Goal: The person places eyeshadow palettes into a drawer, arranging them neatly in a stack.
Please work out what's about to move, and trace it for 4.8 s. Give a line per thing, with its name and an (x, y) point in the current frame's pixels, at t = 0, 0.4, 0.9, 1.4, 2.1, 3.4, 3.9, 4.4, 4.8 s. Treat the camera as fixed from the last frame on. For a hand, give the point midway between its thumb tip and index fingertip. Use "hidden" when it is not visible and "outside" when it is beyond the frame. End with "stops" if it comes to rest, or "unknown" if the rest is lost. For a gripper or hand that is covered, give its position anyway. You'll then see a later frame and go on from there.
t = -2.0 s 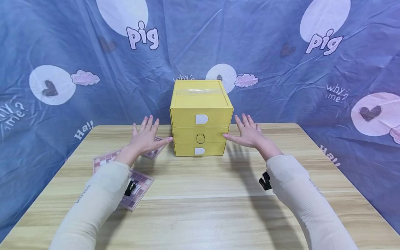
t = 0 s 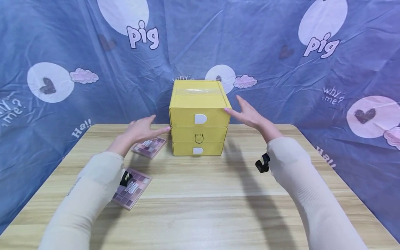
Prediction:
left hand: (163, 120) (168, 128) (183, 134) (197, 125) (206, 123) (205, 121) (205, 122) (205, 126) (205, 133)
right hand: (237, 100) (242, 91) (240, 88) (236, 90) (229, 92) stops

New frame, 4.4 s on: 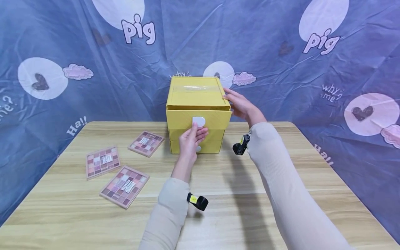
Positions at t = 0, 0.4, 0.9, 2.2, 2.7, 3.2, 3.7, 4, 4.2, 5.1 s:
yellow drawer with white tab handle: (199, 118) (199, 121) (201, 125) (202, 133) (204, 135) (203, 136) stops
left hand: (203, 125) (203, 131) (205, 138) (207, 154) (208, 158) (207, 160) (207, 163) (207, 164) (208, 165) (186, 166)

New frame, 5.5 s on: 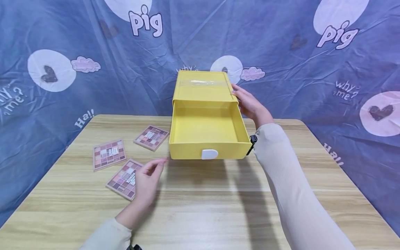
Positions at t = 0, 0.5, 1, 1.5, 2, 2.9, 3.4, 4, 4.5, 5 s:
pink eyeshadow palette: (129, 179) (129, 179) (129, 179) (131, 179) (132, 179) (131, 174) (129, 167) (123, 153) (122, 137) (128, 119)
left hand: (167, 162) (141, 160) (136, 173) (137, 179) (135, 179) (133, 171) (131, 164) (124, 150) (123, 134) (131, 118)

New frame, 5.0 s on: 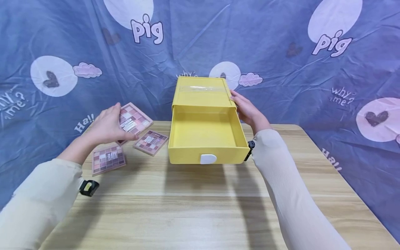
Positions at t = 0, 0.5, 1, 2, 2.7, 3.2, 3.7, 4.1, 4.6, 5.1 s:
pink eyeshadow palette: (128, 123) (139, 108) (155, 98) (198, 115) (210, 129) (215, 134) (218, 137) stops
left hand: (131, 121) (142, 105) (162, 99) (203, 113) (218, 124) (224, 129) (227, 131) stops

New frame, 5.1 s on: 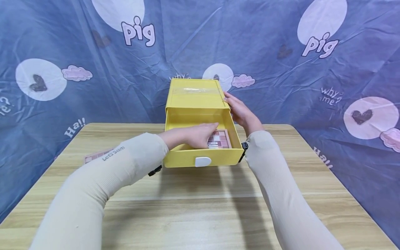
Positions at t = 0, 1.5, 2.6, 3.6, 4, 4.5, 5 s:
left hand: (220, 135) (207, 105) (149, 91) (136, 122) (138, 132) (140, 140) (140, 147)

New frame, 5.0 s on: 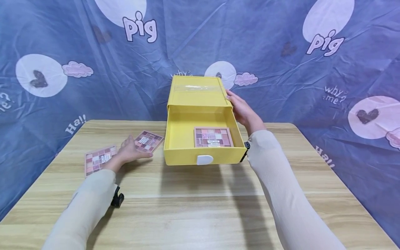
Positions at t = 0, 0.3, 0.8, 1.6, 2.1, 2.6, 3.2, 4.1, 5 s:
pink eyeshadow palette: (146, 142) (146, 142) (147, 143) (146, 144) (144, 142) (136, 135) (132, 118) (129, 95) (148, 88)
left hand: (142, 145) (143, 148) (143, 148) (141, 147) (139, 145) (131, 139) (123, 121) (120, 97) (142, 95)

